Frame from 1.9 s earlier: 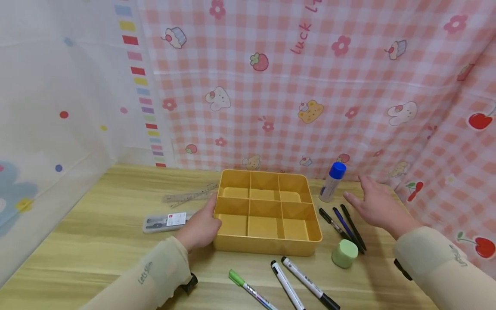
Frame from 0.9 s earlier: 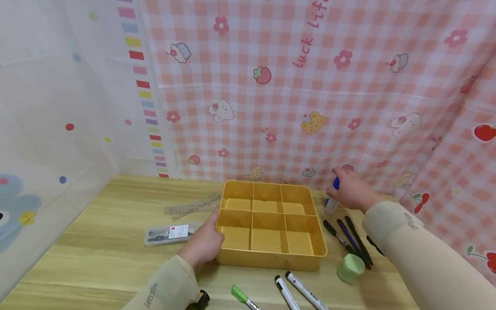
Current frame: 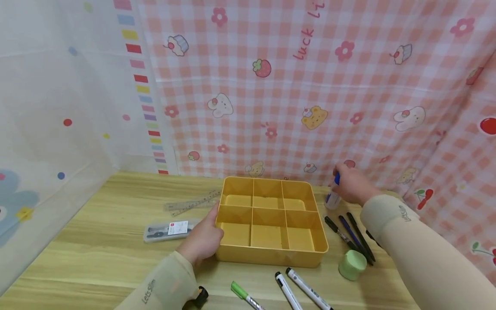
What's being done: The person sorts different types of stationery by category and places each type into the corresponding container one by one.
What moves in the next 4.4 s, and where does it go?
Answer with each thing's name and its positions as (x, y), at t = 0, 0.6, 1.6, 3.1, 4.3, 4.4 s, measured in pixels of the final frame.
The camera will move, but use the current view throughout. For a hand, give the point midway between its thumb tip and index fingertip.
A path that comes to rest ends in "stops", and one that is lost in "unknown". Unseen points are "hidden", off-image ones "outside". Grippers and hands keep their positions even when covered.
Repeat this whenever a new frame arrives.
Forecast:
glue bottle with blue cap: (335, 191) (334, 191) (325, 174) (299, 192) stops
right hand: (328, 179) (326, 181) (319, 166) (292, 185) (290, 188) (290, 188)

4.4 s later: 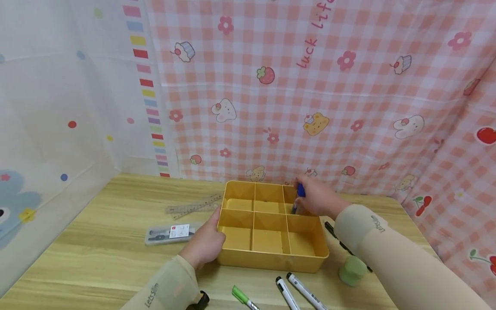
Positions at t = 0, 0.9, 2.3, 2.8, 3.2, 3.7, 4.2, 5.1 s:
right hand: (291, 192) (291, 192) (319, 199) (326, 227) (330, 247) (333, 265) stops

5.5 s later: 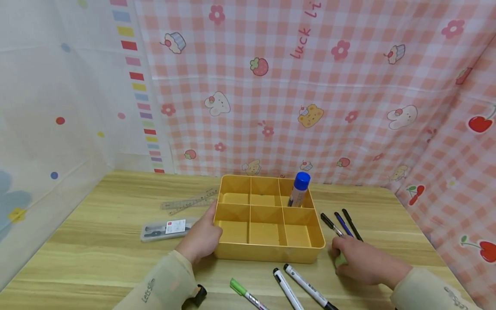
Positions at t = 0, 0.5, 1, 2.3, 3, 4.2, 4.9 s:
light green pencil sharpener: (342, 259) (342, 260) (343, 252) (329, 220) (310, 219) (299, 228) (297, 231)
right hand: (330, 259) (330, 260) (332, 252) (316, 221) (300, 220) (292, 228) (289, 234)

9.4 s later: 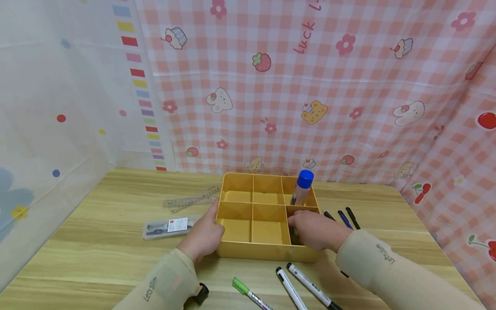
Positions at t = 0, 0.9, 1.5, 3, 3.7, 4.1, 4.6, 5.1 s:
clear pen with black cap: (329, 216) (329, 216) (329, 216) (329, 216) (329, 216) (343, 229) stops
right hand: (289, 233) (291, 232) (288, 232) (336, 212) (339, 226) (339, 227) (340, 229) (341, 230)

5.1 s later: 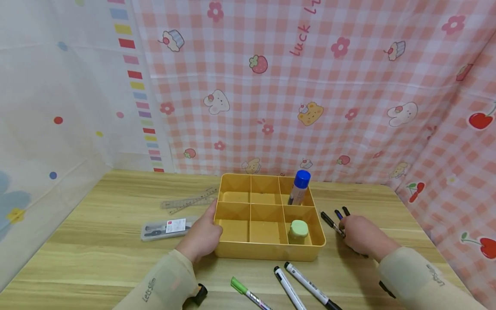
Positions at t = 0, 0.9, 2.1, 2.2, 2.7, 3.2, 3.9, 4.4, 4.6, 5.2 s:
clear pen with black cap: (336, 228) (335, 232) (335, 203) (337, 201) (333, 182) (300, 186) (277, 191) (273, 193) (270, 193) (265, 195)
right hand: (338, 229) (337, 233) (335, 212) (334, 208) (332, 191) (303, 190) (283, 194) (282, 199) (280, 199) (274, 198)

